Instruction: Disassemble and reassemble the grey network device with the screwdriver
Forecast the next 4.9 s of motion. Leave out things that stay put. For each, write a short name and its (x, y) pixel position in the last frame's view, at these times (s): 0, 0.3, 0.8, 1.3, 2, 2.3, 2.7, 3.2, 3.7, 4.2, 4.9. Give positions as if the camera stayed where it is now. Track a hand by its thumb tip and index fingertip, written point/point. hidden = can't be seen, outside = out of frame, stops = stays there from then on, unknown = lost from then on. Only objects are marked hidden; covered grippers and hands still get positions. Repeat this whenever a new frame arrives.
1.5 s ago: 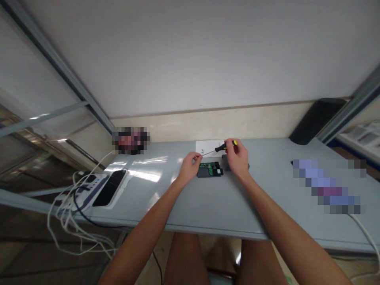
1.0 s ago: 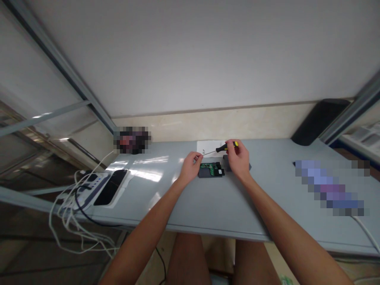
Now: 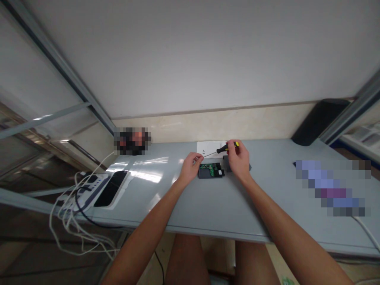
black and yellow screwdriver: (223, 149) (221, 149) (219, 153) (214, 154) (209, 150) (208, 150) (209, 153) (213, 153) (208, 153) (205, 153) (211, 153)
left hand: (202, 157)/(203, 159) (202, 157)/(205, 157) (200, 158)/(204, 163) (202, 160)/(204, 167) stops
right hand: (229, 140)/(226, 145) (228, 141)/(225, 145) (221, 144)/(221, 149) (214, 147)/(213, 149) (201, 141)/(210, 140) (209, 137)/(205, 140) (213, 135)/(209, 143) (215, 136)/(214, 142) (207, 142)/(210, 145) (207, 143)/(207, 145) (209, 140)/(214, 144)

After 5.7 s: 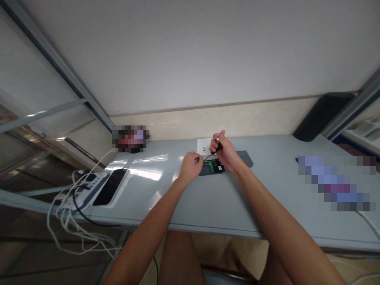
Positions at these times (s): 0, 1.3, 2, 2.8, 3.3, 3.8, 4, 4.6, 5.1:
black and yellow screwdriver: (216, 150) (255, 134) (244, 153) (220, 157) (237, 138) (219, 143) (220, 142) (225, 141) (225, 141)
grey vented device cover: (240, 159) (240, 159) (238, 160) (213, 164) (217, 165) (214, 160) (214, 160) stops
left hand: (201, 157)/(204, 163) (211, 169)/(211, 159) (206, 174)/(211, 158) (207, 178)/(210, 152) (212, 172)/(210, 162) (208, 158)/(209, 162) (211, 166)/(209, 162) (211, 164)/(209, 160) (210, 165)/(207, 157)
right hand: (222, 128)/(216, 140) (248, 129)/(247, 124) (239, 164)/(233, 151) (219, 173)/(210, 157) (247, 123)/(239, 130) (221, 136)/(221, 140) (224, 135)/(222, 139) (230, 132)/(227, 136) (230, 132)/(227, 137)

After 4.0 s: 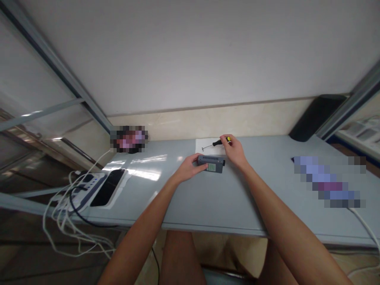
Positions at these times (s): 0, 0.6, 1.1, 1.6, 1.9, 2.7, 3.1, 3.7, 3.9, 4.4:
right hand: (221, 136)/(220, 139) (227, 132)/(224, 137) (227, 132)/(225, 137) (228, 132)/(225, 138) (227, 133)/(224, 138) (228, 132)/(225, 138) stops

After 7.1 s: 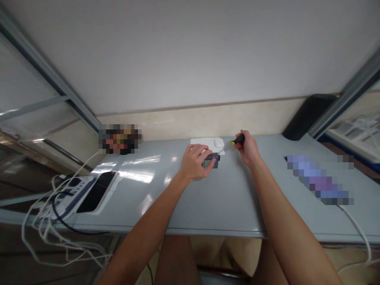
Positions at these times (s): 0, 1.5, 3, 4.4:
grey vented device cover: (210, 158) (211, 158) (207, 154) (214, 168)
left hand: (213, 158)/(212, 154) (215, 158)/(216, 157) (199, 155)/(197, 155) (209, 177)/(211, 161)

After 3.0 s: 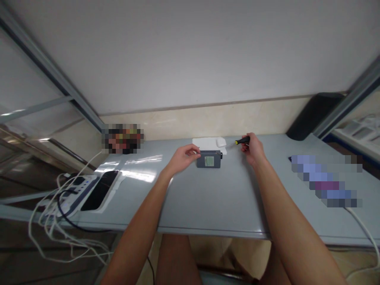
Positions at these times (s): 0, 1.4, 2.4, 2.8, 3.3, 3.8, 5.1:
black and yellow screwdriver: (240, 142) (238, 142) (238, 142) (237, 143) (221, 143) (219, 142) (225, 143)
grey network device base with circuit board: (209, 161) (216, 164) (214, 159) stops
grey vented device cover: (209, 154) (216, 168) (214, 162) stops
left hand: (201, 155)/(199, 155) (211, 177)/(213, 161) (208, 155)/(207, 163) (205, 151)/(208, 161) (191, 153)/(195, 152) (192, 151)/(196, 151) (202, 155)/(202, 153)
right hand: (247, 135)/(243, 137) (246, 135)/(242, 137) (246, 135)/(242, 138) (244, 135)/(241, 138) (226, 134)/(223, 141) (225, 134)/(221, 140) (230, 135)/(229, 137)

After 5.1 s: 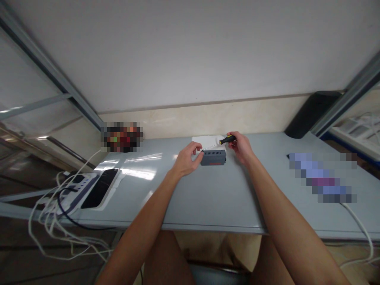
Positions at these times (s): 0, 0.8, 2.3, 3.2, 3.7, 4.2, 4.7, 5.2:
black and yellow screwdriver: (224, 141) (226, 141) (222, 140) (237, 140) (236, 139) (238, 138) (241, 138) (242, 138)
left hand: (202, 153)/(202, 151) (204, 154)/(204, 155) (210, 157)/(215, 153) (214, 157)/(215, 152) (214, 157)/(215, 152) (215, 157)/(217, 152) (216, 157)/(218, 153) (209, 160)/(206, 155)
right hand: (230, 134)/(228, 135) (232, 133)/(230, 135) (226, 132)/(224, 138) (244, 127)/(242, 134) (242, 127)/(240, 132) (246, 128)/(243, 132) (248, 127)/(247, 132) (248, 127)/(247, 131)

